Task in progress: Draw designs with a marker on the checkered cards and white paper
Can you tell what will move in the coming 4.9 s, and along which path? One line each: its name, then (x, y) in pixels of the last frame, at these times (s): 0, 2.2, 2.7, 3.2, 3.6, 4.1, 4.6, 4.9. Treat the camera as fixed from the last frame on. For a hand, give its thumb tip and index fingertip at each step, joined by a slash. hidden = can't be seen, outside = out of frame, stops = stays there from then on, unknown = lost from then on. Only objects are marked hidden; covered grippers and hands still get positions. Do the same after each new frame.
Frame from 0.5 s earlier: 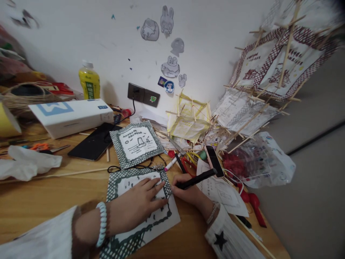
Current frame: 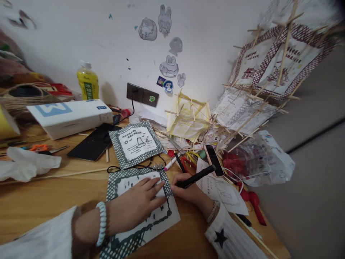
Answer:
black marker pen: (195, 178) (177, 187) (181, 184) (184, 186) (202, 178) (196, 177) stops
green checkered-border card with mountain drawing: (140, 209) hidden hidden hidden (150, 184) (143, 183) (143, 180) (143, 180)
right hand: (171, 187)/(175, 191) (167, 181)/(162, 171) (172, 173)/(169, 168) (174, 171)/(175, 160) (179, 170)/(175, 173) (174, 179)/(178, 184) (171, 182)/(173, 185) (174, 181)/(178, 186)

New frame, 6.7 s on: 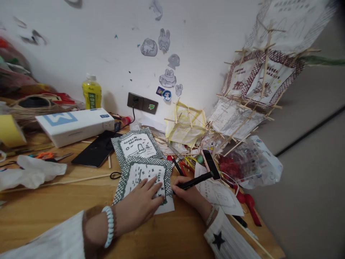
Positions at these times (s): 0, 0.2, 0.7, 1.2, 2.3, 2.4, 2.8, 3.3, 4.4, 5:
right hand: (172, 187)/(175, 192) (172, 188)/(175, 193) (174, 187)/(177, 191) (173, 191)/(177, 195) (174, 191)/(177, 196) (172, 192)/(175, 196) (172, 195)/(176, 199) (173, 185)/(176, 190) (172, 188)/(174, 193) (177, 182)/(178, 188)

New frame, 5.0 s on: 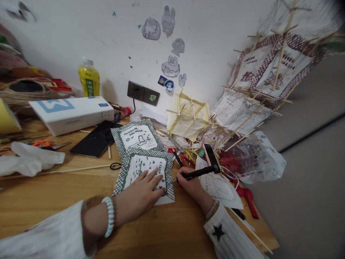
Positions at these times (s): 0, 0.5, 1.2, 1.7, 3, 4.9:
green checkered-border card with mountain drawing: (144, 177) (145, 176) (145, 177) (145, 176) (144, 176) (151, 166)
left hand: (156, 196)/(162, 190) (156, 196)/(162, 190) (156, 196)/(162, 191) (156, 196)/(163, 191) (154, 196)/(163, 191) (137, 146)/(135, 147)
right hand: (177, 174)/(179, 180) (173, 182)/(174, 187) (172, 185)/(174, 190) (177, 180)/(178, 185) (175, 185)/(176, 191) (183, 162)/(179, 158)

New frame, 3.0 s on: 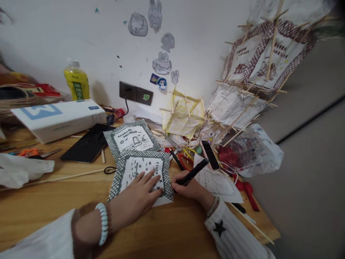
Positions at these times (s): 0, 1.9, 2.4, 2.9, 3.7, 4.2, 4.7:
black marker pen: (192, 173) (191, 176) (186, 178) (180, 179) (191, 175) (192, 179) (191, 175)
green checkered-border card with mountain drawing: (141, 178) (147, 167) (153, 176) (141, 197) (139, 201) stops
left hand: (152, 198)/(162, 192) (131, 148)/(129, 150) (136, 167)/(137, 154) (153, 198)/(159, 181) (152, 201)/(164, 187) stops
right hand: (173, 185)/(175, 190) (179, 161)/(176, 157) unknown

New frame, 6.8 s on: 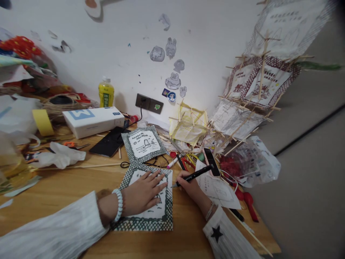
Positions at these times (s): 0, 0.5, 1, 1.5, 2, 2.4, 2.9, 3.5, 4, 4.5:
right hand: (176, 179)/(179, 185) (175, 181)/(178, 186) (175, 179)/(176, 184) (177, 177)/(179, 182) (176, 178)/(177, 183) (176, 176)/(176, 179) (179, 176)/(180, 181) (176, 176)/(175, 179) (176, 174)/(176, 177) (178, 173)/(178, 177)

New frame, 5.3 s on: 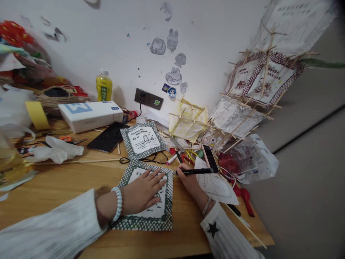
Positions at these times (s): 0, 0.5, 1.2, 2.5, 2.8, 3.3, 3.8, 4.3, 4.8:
right hand: (178, 169)/(178, 173) (180, 168)/(180, 173) (177, 170)/(176, 173) (179, 170)/(177, 175) (175, 175)/(174, 181) (176, 175)/(176, 181) (178, 173)/(178, 180) (176, 177)/(176, 183) (174, 181)/(174, 188)

